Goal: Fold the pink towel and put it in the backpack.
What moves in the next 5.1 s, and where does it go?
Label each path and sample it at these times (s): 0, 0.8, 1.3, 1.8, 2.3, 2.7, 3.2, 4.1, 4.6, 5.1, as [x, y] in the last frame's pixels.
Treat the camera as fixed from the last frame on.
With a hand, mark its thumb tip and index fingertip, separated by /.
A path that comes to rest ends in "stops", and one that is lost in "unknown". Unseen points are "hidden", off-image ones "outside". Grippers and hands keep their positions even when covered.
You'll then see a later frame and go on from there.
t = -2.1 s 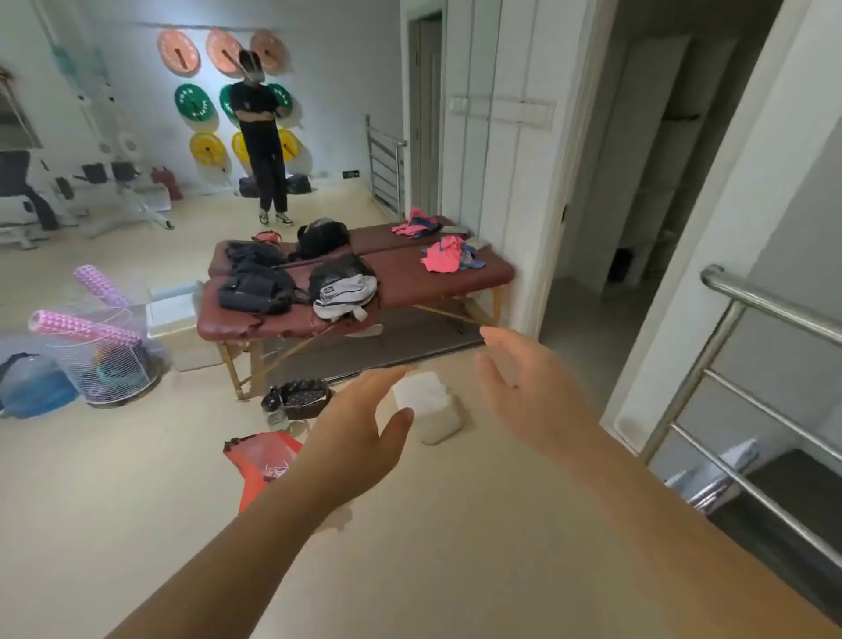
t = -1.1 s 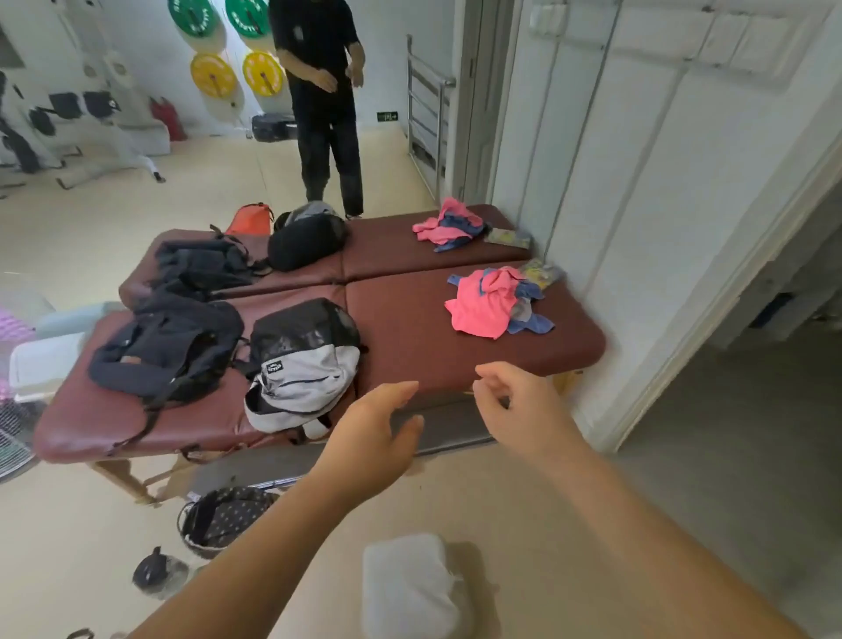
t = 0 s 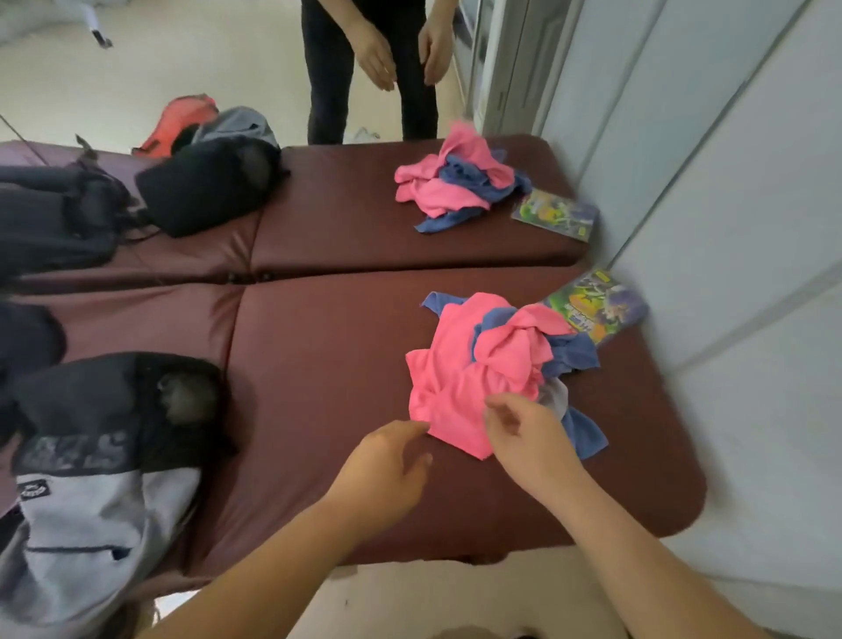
pink towel: [489, 366] [500, 372] [496, 371] [424, 391] [426, 405] [385, 398] [347, 396] [352, 416] [366, 474] [390, 486]
left hand: [425, 460]/[431, 429] [421, 423]/[437, 410] [418, 425]/[435, 414] [326, 417]/[331, 416] [396, 426]/[400, 407] [350, 390]/[348, 391] [341, 400]/[346, 403] [294, 443]/[288, 447] [308, 492]/[307, 499] [361, 476]/[371, 449]
right hand: [487, 415]/[483, 405] [442, 403]/[450, 405] [437, 407]/[447, 409] [404, 440]/[404, 423] [426, 406]/[435, 412] [406, 402]/[397, 405] [460, 394]/[474, 367] [388, 412]/[404, 421] [385, 491]/[387, 480] [356, 464]/[359, 454]

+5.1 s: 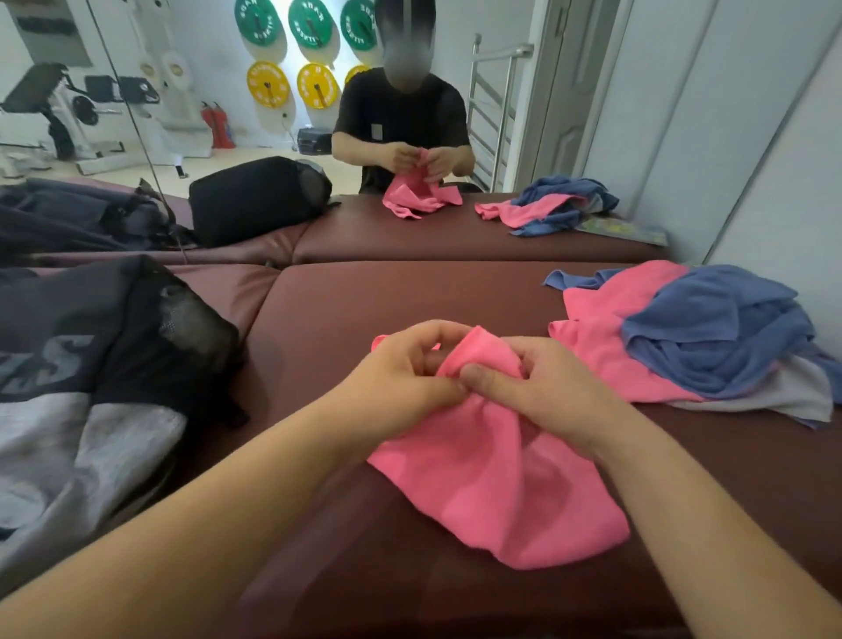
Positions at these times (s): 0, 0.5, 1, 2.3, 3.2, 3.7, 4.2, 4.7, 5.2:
pink towel: [493, 468] [505, 398] [505, 363] [478, 419] [480, 381] [457, 363] [481, 370] [478, 354] [488, 300]
left hand: [467, 397]/[481, 356] [374, 343]/[370, 348] [303, 300]/[323, 297] [476, 372]/[480, 360] [453, 282]/[481, 296] [379, 157]/[406, 177] [373, 223]/[393, 235] [359, 218]/[379, 232] [348, 178]/[375, 183]
right hand: [458, 377]/[457, 371] [682, 321]/[665, 328] [735, 337]/[716, 343] [514, 364]/[498, 364] [514, 362]/[515, 302] [547, 365]/[564, 344] [612, 371]/[667, 352] [627, 255]/[653, 291] [646, 217]/[683, 216]

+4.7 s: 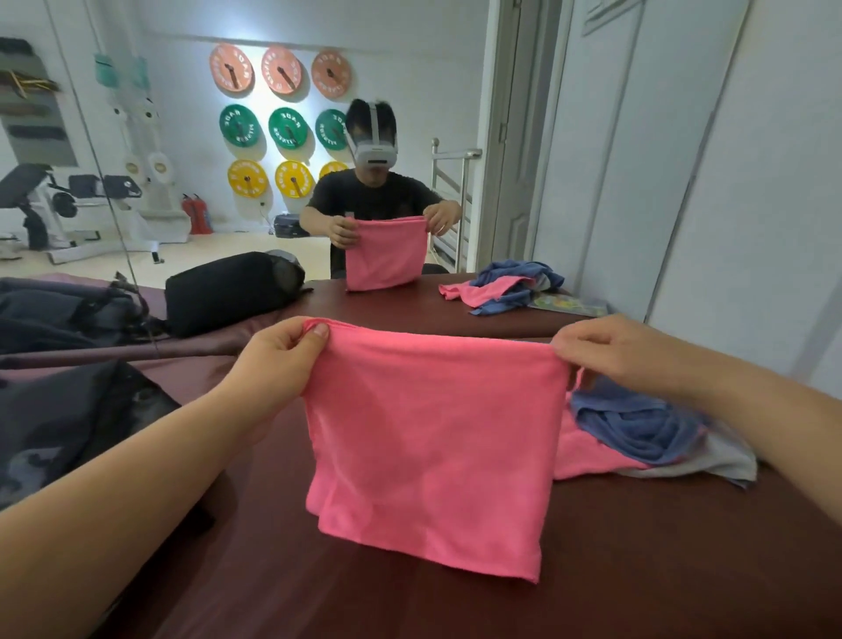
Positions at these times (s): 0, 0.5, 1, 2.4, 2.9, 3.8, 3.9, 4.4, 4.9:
pink towel: [432, 441] [434, 394] [464, 465] [414, 506] [411, 489] [424, 526] [420, 523] [443, 535] [445, 534]
left hand: [323, 324]/[341, 334] [312, 296]/[336, 298] [339, 335]/[362, 336] [318, 393]/[325, 404] [303, 415]/[310, 412] [367, 538]/[359, 492] [380, 560]/[366, 493] [336, 481]/[339, 463] [379, 482]/[364, 480]
right hand: [547, 349]/[570, 378] [553, 321]/[580, 321] [547, 354]/[580, 326] [488, 387]/[492, 384] [489, 409]/[488, 406] [468, 487]/[453, 458] [466, 487]/[454, 458] [469, 517]/[503, 508] [452, 506]/[461, 479]

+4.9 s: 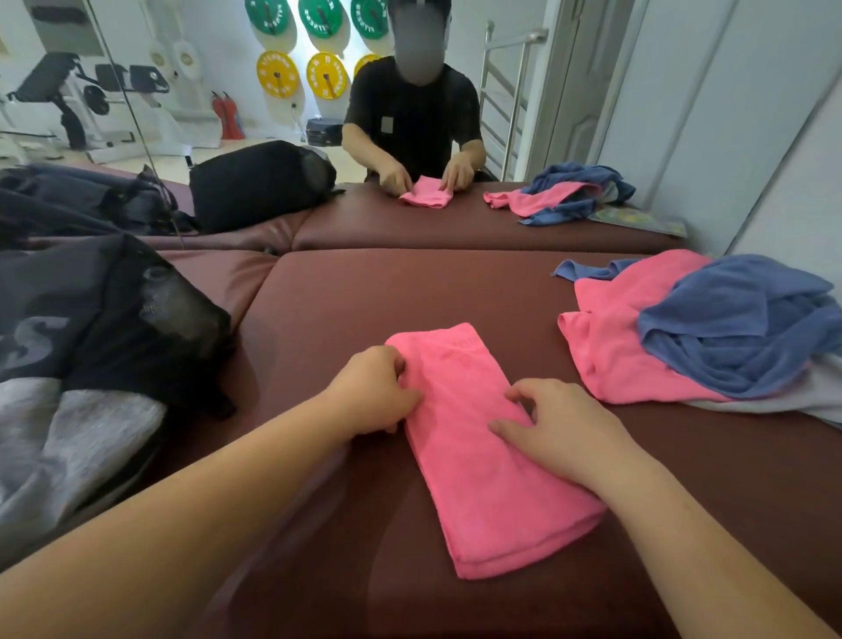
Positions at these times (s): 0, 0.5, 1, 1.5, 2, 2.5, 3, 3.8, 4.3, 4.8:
pink towel: [480, 448] [473, 399] [472, 402] [463, 413] [463, 413] [462, 420] [462, 425] [458, 424] [456, 438] [454, 429]
left hand: [411, 389]/[394, 386] [465, 506]/[451, 486] [434, 469]/[434, 475] [425, 474]/[437, 475] [440, 485]/[437, 499] [378, 453]/[415, 447] [444, 511]/[416, 516] [435, 524]/[435, 527] [427, 481]/[424, 478] [442, 492]/[442, 482]
right hand: [491, 420]/[503, 394] [495, 506]/[515, 494] [520, 492]/[513, 484] [512, 475]/[520, 473] [499, 498]/[496, 472] [503, 480]/[511, 479] [501, 499]/[507, 495] [487, 482]/[500, 481] [504, 477]/[515, 476] [491, 506]/[504, 473]

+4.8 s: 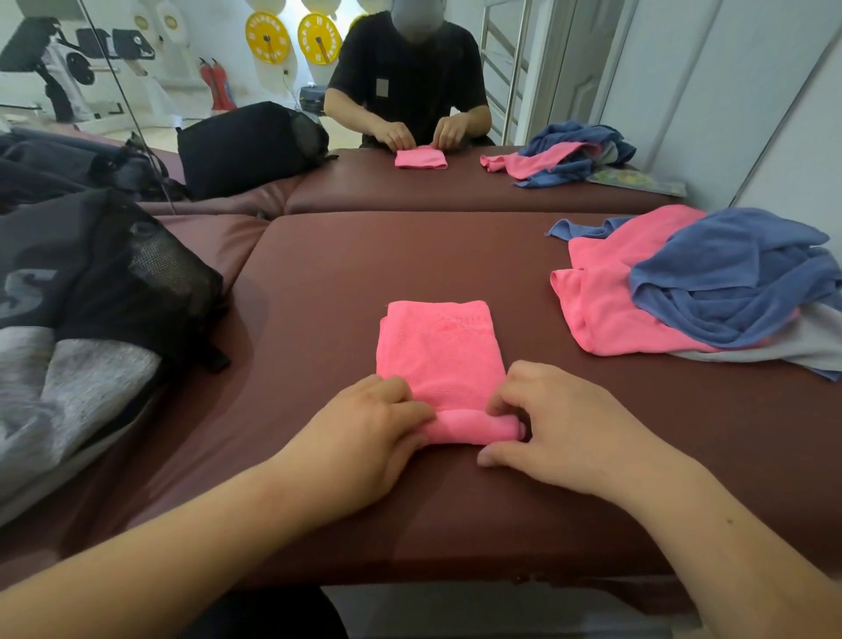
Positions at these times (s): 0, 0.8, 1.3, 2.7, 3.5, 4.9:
pink towel: [441, 375] [440, 386] [437, 396] [429, 378] [419, 397] [151, 199]
black and gray backpack: [95, 332] [95, 332] [95, 332] [95, 332] [95, 332] [44, 242]
left hand: [428, 433]/[429, 427] [424, 442]/[418, 431] [413, 396]/[403, 401] [411, 366]/[411, 374] [402, 417]/[403, 396] [136, 227]/[110, 213]
right hand: [476, 446]/[490, 418] [476, 448]/[484, 413] [476, 390]/[499, 405] [458, 357]/[459, 342] [440, 390]/[459, 366] [245, 248]/[260, 232]

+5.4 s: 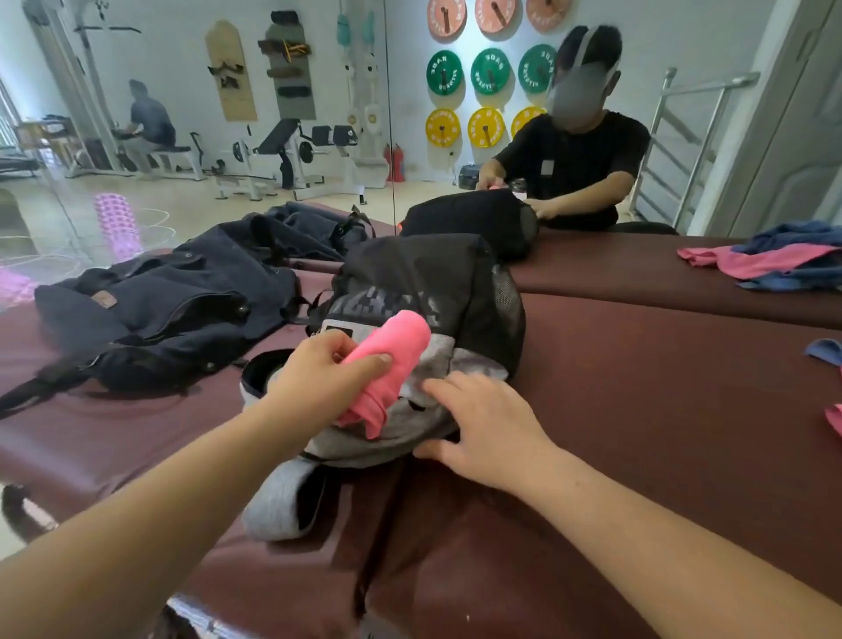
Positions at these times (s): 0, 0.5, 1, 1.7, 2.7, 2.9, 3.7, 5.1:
pink towel: [388, 366] [420, 392] [422, 410] [519, 372] [582, 405] stops
black and gray backpack: [410, 340] [445, 342] [450, 347] [465, 348] [464, 363] [489, 350] [511, 323] [448, 406]
left hand: [386, 355]/[360, 367] [413, 395]/[399, 398] [409, 415]/[386, 421] [528, 368]/[507, 379] [484, 506]/[456, 361] [478, 461]/[475, 351] [469, 362]/[480, 314] [432, 295]/[448, 305]
right hand: [421, 454]/[425, 408] [579, 260]/[577, 270] [509, 299]/[538, 339] [569, 241]/[565, 303] [550, 323]/[569, 372] [575, 321]/[583, 360] [620, 367]/[600, 329] [560, 355]/[590, 371]

